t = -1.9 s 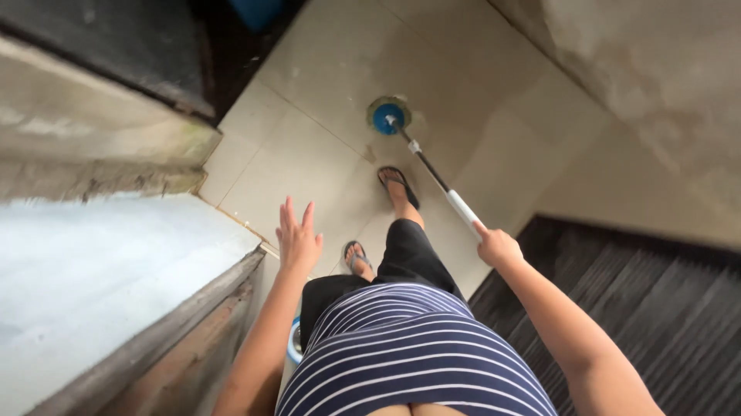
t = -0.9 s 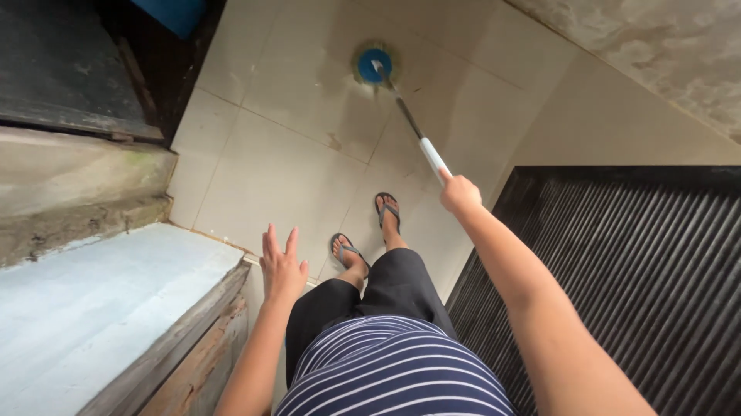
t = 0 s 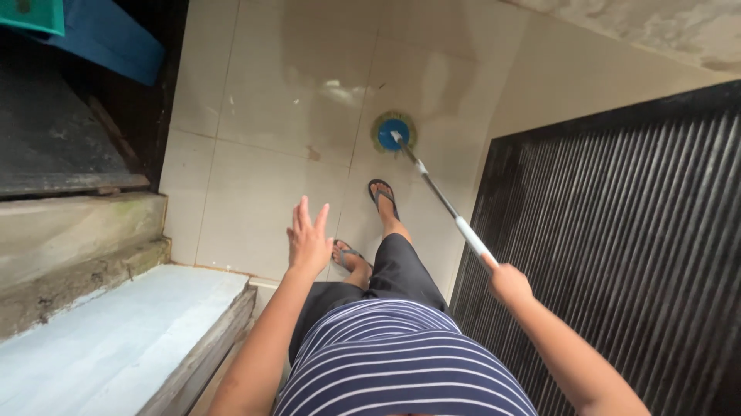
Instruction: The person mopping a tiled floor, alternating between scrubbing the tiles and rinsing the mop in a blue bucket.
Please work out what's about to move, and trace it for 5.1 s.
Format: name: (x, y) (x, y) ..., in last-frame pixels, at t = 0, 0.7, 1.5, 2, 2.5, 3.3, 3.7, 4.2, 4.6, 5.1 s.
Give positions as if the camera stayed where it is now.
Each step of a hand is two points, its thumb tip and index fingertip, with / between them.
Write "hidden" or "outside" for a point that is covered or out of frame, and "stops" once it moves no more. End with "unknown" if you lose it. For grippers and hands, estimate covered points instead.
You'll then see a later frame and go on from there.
spin mop with blue head and grey handle: (443, 200) (442, 53) (510, 35) outside (408, 13) (482, 59) (495, 70) outside outside (438, 70)
left hand: (331, 240)/(325, 205) (353, 160)/(341, 125) (386, 120)/(377, 83) (370, 137)/(353, 105) (367, 139)/(349, 109) (384, 112)/(377, 75) (386, 109)/(379, 71) (358, 132)/(340, 99) (335, 136)/(316, 106) (322, 115)/(306, 82)
right hand: (496, 276)/(483, 252) (488, 122)/(478, 106) (537, 122)/(539, 92) (450, 74)/(460, 49) (432, 97)/(431, 68) (542, 142)/(537, 109) (557, 140)/(557, 120) (464, 41)/(463, 23) (433, 18)/(439, 4) (535, 115)/(518, 90)

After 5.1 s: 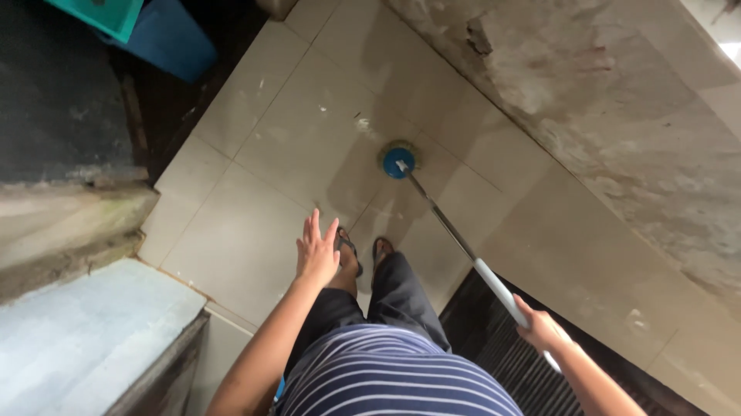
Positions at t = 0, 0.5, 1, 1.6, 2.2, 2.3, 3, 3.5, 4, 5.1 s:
spin mop with blue head and grey handle: (456, 235) (373, 123) (482, 164) (484, 93) (351, 70) (323, 57) (371, 109) (292, 66) (323, 176) (177, 178)
left hand: (337, 253)/(335, 219) (329, 248)/(313, 218) (379, 221)/(360, 192) (397, 189)/(380, 158) (379, 231)/(352, 209) (377, 236)/(350, 215) (377, 228)/(350, 208) (371, 248)/(342, 233) (369, 251)/(339, 235) (269, 367)/(234, 362)
right hand: (521, 328)/(515, 293) (438, 180)/(427, 149) (565, 225)/(554, 190) (558, 154)/(546, 123) (424, 106)/(404, 83) (389, 94)/(375, 71) (458, 134)/(438, 116) (367, 91)/(347, 68) (413, 170)/(391, 150) (257, 182)/(250, 164)

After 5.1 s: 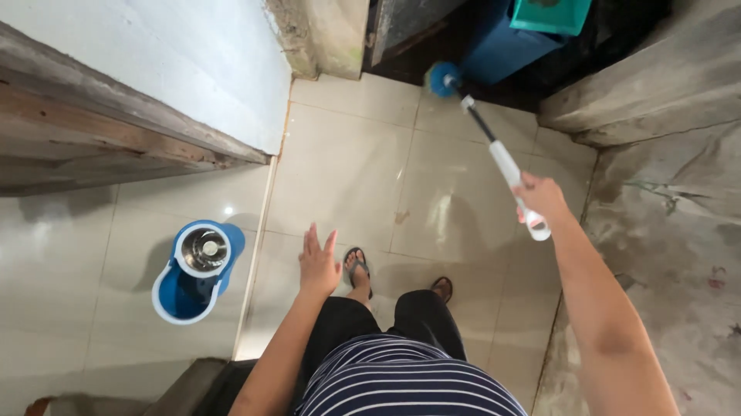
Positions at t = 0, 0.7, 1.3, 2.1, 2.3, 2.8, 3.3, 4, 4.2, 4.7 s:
spin mop with blue head and grey handle: (483, 126) (388, 208) (383, 237) (403, 239) (405, 248) (391, 274) (405, 192) (462, 182) (430, 216) (410, 221)
left hand: (339, 264)/(333, 231) (346, 270)/(329, 238) (357, 297)/(336, 269) (339, 286)/(319, 258) (316, 290)/(298, 259) (254, 311)/(241, 277) (272, 303)/(259, 270) (331, 273)/(319, 240) (340, 272)/(325, 241) (342, 273)/(329, 240)
right hand: (515, 191)/(517, 177) (438, 189)/(404, 185) (395, 244)/(389, 227) (460, 249)/(448, 259) (462, 273)/(456, 278) (410, 326)/(411, 315) (404, 241)/(408, 231) (518, 225)/(498, 208) (480, 214)/(460, 212) (425, 219)/(427, 202)

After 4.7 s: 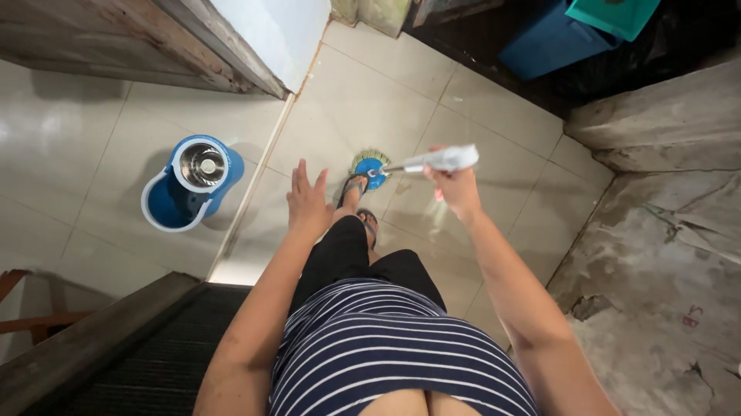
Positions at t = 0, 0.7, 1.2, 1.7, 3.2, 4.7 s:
spin mop with blue head and grey handle: (409, 168) (388, 164) (247, 149) outside outside outside
left hand: (329, 206)/(324, 169) (304, 214)/(291, 179) (194, 243)/(173, 213) (133, 253)/(100, 228) (112, 313)/(78, 315) (123, 299)/(87, 297)
right hand: (425, 168)/(431, 153) (381, 164)/(386, 150) (235, 131)/(242, 125) outside outside outside

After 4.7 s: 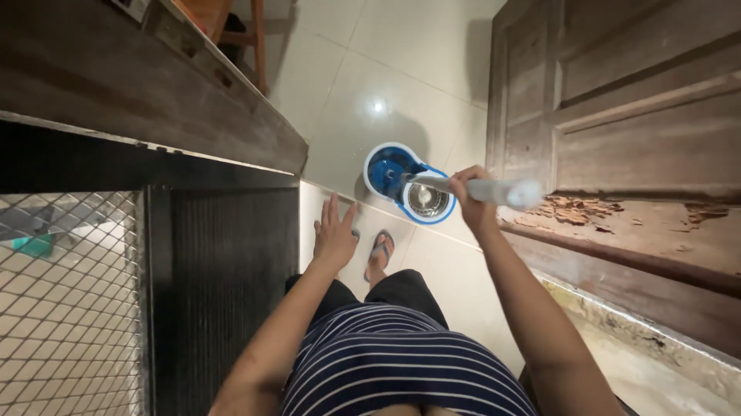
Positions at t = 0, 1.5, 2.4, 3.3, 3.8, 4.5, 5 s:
spin mop with blue head and grey handle: (435, 183) (443, 172) (416, 177) (437, 172) (420, 177) (434, 185) (430, 181)
left hand: (355, 238)/(353, 203) (357, 229)/(354, 195) (359, 237)/(356, 204) (357, 229)/(354, 200) (353, 225)/(354, 190) (366, 211)/(360, 180) (366, 209)/(358, 180)
right hand: (450, 181)/(459, 184) (451, 165)/(452, 170) (420, 181)/(421, 179) (443, 168)/(447, 172) (423, 179)/(426, 180) (443, 186)/(446, 188) (443, 182)/(446, 183)

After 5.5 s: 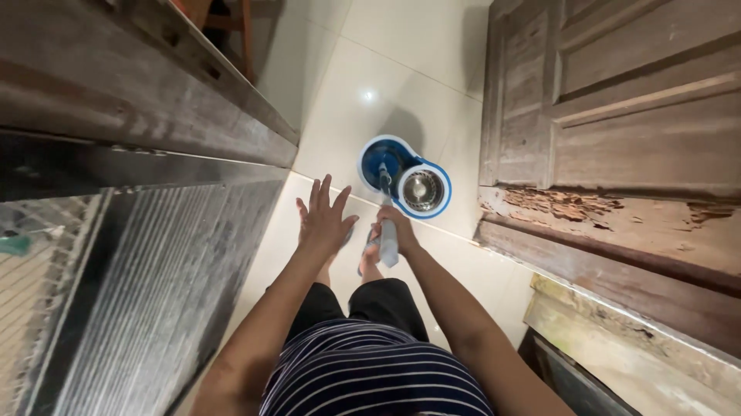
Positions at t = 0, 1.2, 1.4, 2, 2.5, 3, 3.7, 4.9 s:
spin mop with blue head and grey handle: (387, 203) (416, 169) (415, 173) (453, 172) (534, 199) (594, 239) (570, 230) (533, 223)
left hand: (356, 220)/(348, 188) (348, 228)/(342, 194) (347, 230)/(342, 197) (361, 222)/(365, 186) (372, 221)/(380, 183) (386, 220)/(397, 183) (397, 222)/(410, 188) (393, 225)/(401, 189)
right hand: (385, 213)/(381, 213) (416, 168)/(425, 171) (417, 173)/(425, 175) (464, 157)/(464, 160) (627, 180)/(642, 177) (736, 228)/outside (612, 213)/(614, 215) (546, 215)/(550, 221)

